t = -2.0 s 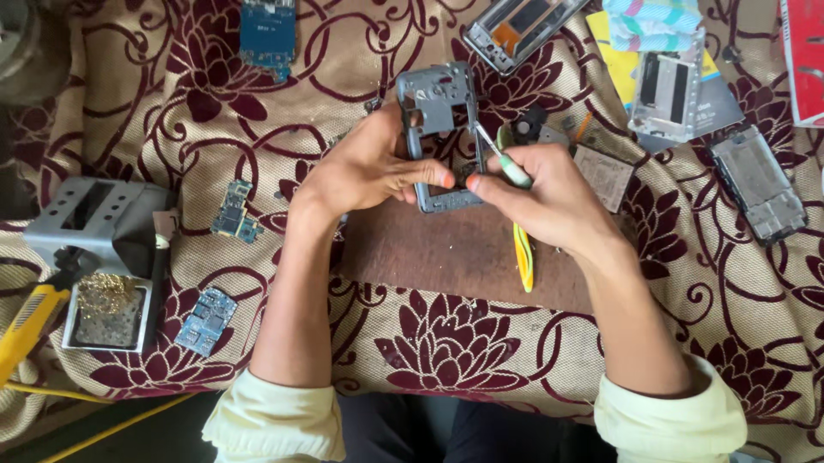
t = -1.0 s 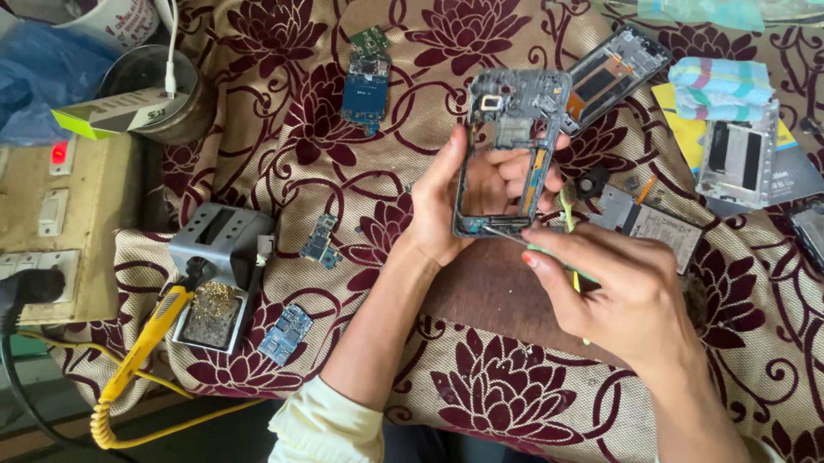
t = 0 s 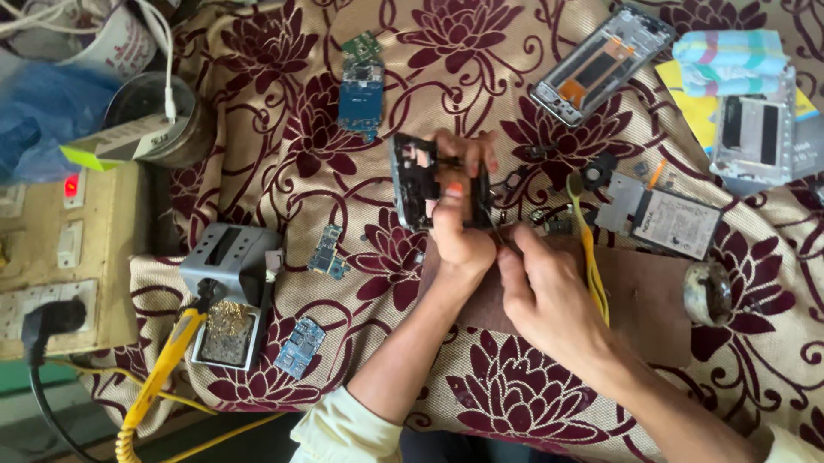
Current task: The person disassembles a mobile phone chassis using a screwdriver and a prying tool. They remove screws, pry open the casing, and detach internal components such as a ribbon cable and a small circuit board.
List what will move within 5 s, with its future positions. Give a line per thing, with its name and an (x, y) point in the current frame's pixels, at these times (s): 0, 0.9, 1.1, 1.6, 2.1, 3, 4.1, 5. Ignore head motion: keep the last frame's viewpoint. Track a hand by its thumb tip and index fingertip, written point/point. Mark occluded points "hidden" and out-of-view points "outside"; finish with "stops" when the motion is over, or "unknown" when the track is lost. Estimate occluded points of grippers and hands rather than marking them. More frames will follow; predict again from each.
gray phone chassis frame: (440, 184) (433, 176) (439, 185) (431, 174) (424, 178) (436, 194) (464, 141) (533, 198)
green-handled screwdriver: (509, 247) (537, 243) (527, 227) (504, 217) (498, 216) (509, 220) (547, 212) (611, 253)
left hand: (463, 196)/(453, 153) (448, 176)/(438, 139) (477, 185)/(450, 148) (444, 169)/(428, 142) (429, 162)/(421, 153) (425, 181)/(422, 179) (445, 119)/(505, 111) (484, 196)/(569, 201)
right hand: (503, 247)/(497, 239) (532, 244)/(514, 202) (530, 239)/(517, 205) (510, 220)/(538, 218) (501, 223)/(526, 224) (515, 217)/(536, 215) (538, 225)/(528, 197) (587, 238)/(598, 231)

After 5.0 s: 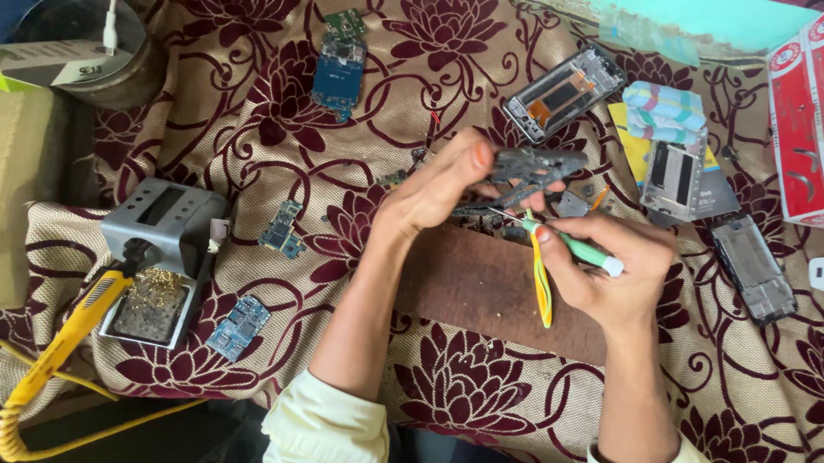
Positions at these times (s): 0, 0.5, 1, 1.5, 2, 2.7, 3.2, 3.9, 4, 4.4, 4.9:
gray phone chassis frame: (515, 180) (545, 189) (569, 212) (540, 196) (561, 220) (562, 208) (589, 230) (588, 217) (587, 208) (543, 207) (573, 218)
green-handled screwdriver: (566, 243) (584, 224) (576, 251) (588, 258) (588, 273) (558, 273) (577, 275) (571, 267) (569, 262) (584, 242) (573, 279)
left hand: (482, 166)/(538, 191) (526, 148)/(546, 199) (541, 163)/(558, 214) (476, 136)/(581, 175) (505, 167)/(594, 213) (517, 163)/(587, 215) (557, 192)/(576, 255) (570, 178)/(552, 255) (562, 172)/(563, 255) (509, 148)/(534, 211) (546, 172)/(570, 239)
right hand: (548, 227)/(558, 222) (572, 187)/(611, 192) (697, 198)/(659, 207) (693, 199)/(688, 218) (673, 199)/(683, 226) (640, 263)/(653, 288) (674, 205)/(683, 227) (649, 206)/(653, 223) (622, 183)/(631, 199) (588, 182)/(607, 205) (654, 236)/(662, 260)

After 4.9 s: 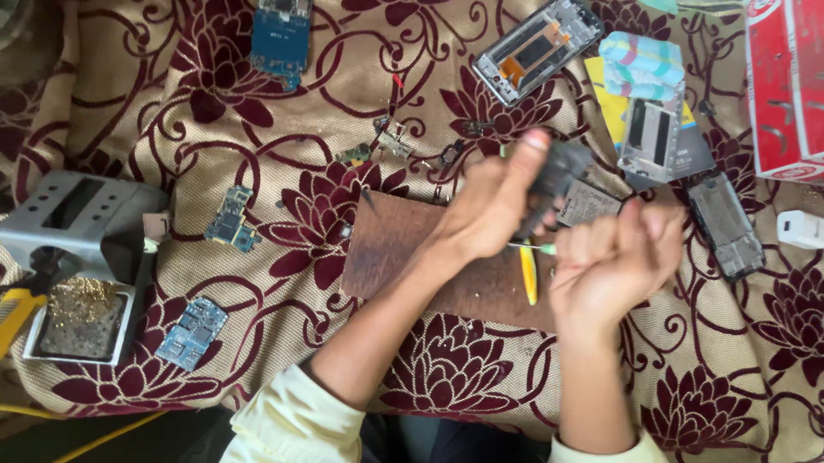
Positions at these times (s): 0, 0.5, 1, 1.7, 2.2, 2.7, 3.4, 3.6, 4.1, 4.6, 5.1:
gray phone chassis frame: (551, 186) (528, 201) (531, 204) (467, 126) (463, 130) (461, 135) (446, 118) (434, 120) (421, 108) (461, 126) (472, 133)
green-handled screwdriver: (551, 250) (532, 237) (546, 329) (532, 207) hidden hidden (562, 229) (544, 242) (551, 273) (527, 257) (519, 251)
small blue circuit board with orange ribbon cable: hidden hidden hidden (499, 190) (496, 184) (490, 192) (494, 193) (484, 195) (463, 182) (473, 190) (482, 181)
left hand: (525, 138)/(546, 208) (519, 138)/(531, 214) (510, 142)/(534, 215) (369, 80)/(504, 102) (362, 94)/(507, 101) (380, 85)/(501, 110) (320, 62)/(505, 104) (310, 52)/(494, 108) (301, 49)/(486, 97) (385, 71)/(513, 113) (412, 123)/(521, 129)
right hand: (632, 202)/(641, 227) (553, 152)/(571, 167) (559, 299)/(565, 317) (488, 209)/(493, 178) (492, 210)/(509, 185) (484, 213)/(512, 177) (579, 241)/(614, 221) (530, 244)/(556, 235) (536, 260)/(524, 233) (511, 248)/(501, 216) (500, 237)/(495, 204)

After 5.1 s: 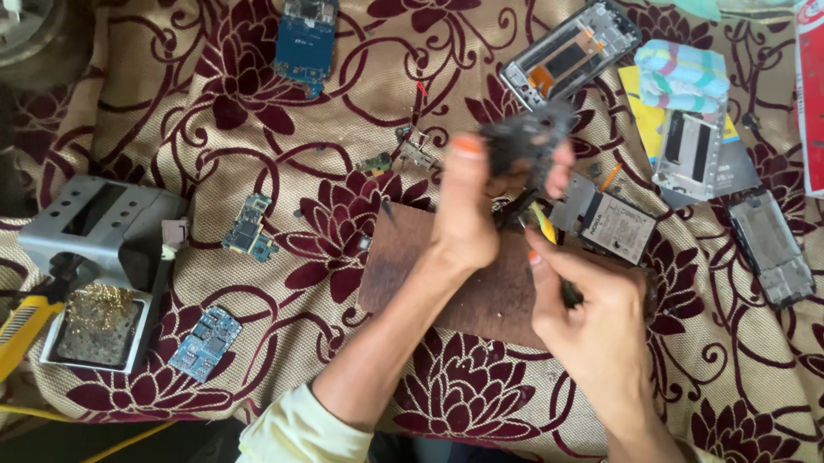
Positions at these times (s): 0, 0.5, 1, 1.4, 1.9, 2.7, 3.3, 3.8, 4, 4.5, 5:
gray phone chassis frame: (518, 161) (471, 153) (483, 153) (503, 166) (497, 169) (515, 165) (493, 165) (507, 166) (496, 161) (487, 147) (530, 181)
green-handled screwdriver: (560, 280) (558, 252) (586, 277) (554, 249) (543, 253) (582, 279) (556, 252) (569, 260) (572, 263) (617, 305) (593, 302)
small black speaker module: hidden hidden hidden hidden hidden hidden (516, 206) (531, 220) (523, 213) (516, 207) (544, 240)
small blue circuit board with orange ribbon cable: (526, 209) (533, 200) (536, 207) (542, 212) (547, 218) (544, 214) (542, 211) (556, 219) (548, 213) (544, 211) (566, 242)
left hand: (459, 153)/(566, 156) (347, 127)/(484, 127) (367, 146)/(524, 132) (425, 127)/(541, 164) (398, 116)/(522, 145) (453, 155)/(556, 173) (394, 124)/(518, 147) (418, 116)/(548, 145) (402, 111)/(528, 133) (365, 96)/(535, 126) (438, 136)/(584, 173)
right hand: (539, 264)/(534, 230) (556, 246)/(559, 216) (563, 264)/(564, 229) (550, 255)/(546, 249) (533, 251)/(541, 254) (560, 265)/(562, 257) (523, 237)/(549, 248) (547, 246)/(566, 230) (548, 244)/(566, 227) (581, 277)/(613, 283) (527, 268)/(570, 218)

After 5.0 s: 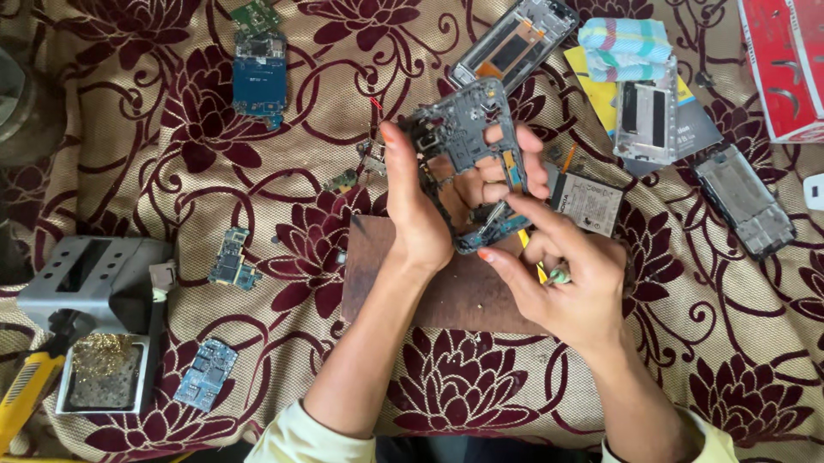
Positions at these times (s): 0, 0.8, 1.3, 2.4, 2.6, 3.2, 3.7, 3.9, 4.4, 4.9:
gray phone chassis frame: (471, 165) (485, 168) (489, 163) (422, 141) (421, 139) (409, 141) (400, 139) (400, 140) (405, 138) (493, 138)
green-handled screwdriver: (556, 274) (546, 266) (547, 248) (548, 279) (551, 281) (547, 268) (573, 242) (570, 247) (578, 233) (606, 224)
small black speaker module: (494, 220) (504, 229) (504, 227) (512, 271) (504, 268) (509, 258) (534, 235) (531, 239) hidden hidden
small blue circuit board with orange ribbon cable: (515, 219) hidden hidden (484, 195) (482, 194) (477, 202) (472, 198) (472, 196) (474, 197) (536, 213)
left hand: (371, 135)/(526, 148) (406, 139)/(530, 156) (432, 170)/(527, 153) (313, 108)/(438, 108) (305, 111)/(435, 112) (290, 124)/(463, 130) (280, 125)/(451, 126) (281, 126)/(450, 123) (289, 119)/(453, 124) (501, 145)/(506, 172)
right hand: (492, 250)/(522, 195) (490, 247)/(507, 207) (491, 241)/(533, 233) (484, 265)/(527, 272) (488, 264)/(520, 270) (507, 255)/(524, 258) (524, 234)/(550, 239) (524, 240)/(550, 246) (514, 227)/(536, 210) (562, 211)/(562, 207)

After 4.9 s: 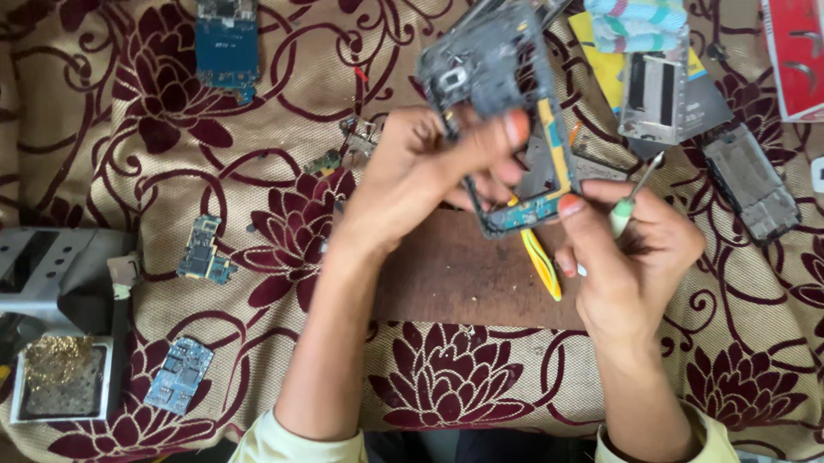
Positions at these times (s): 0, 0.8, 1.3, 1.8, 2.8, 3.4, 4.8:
gray phone chassis frame: (500, 118) (496, 110) (489, 121) (469, 102) (447, 193) (393, 235) (403, 229)
green-handled screwdriver: (621, 216) (616, 202) (600, 197) (578, 204) (647, 258) (492, 158) (544, 193)
small blue circuit board with orange ribbon cable: (548, 205) (550, 189) (546, 229) (528, 239) (494, 257) stops
left hand: (513, 128)/(512, 157) (496, 218)/(522, 190) (504, 223)/(522, 186) (485, 197)/(493, 166) (443, 264)/(447, 165) (421, 325)/(409, 233) (454, 178)/(447, 166)
right hand: (573, 201)/(573, 197) (575, 189)/(571, 172) (562, 190)/(555, 177) (542, 192)/(530, 189) (614, 262)/(575, 229) (481, 191)/(488, 148) (526, 206)/(589, 153)

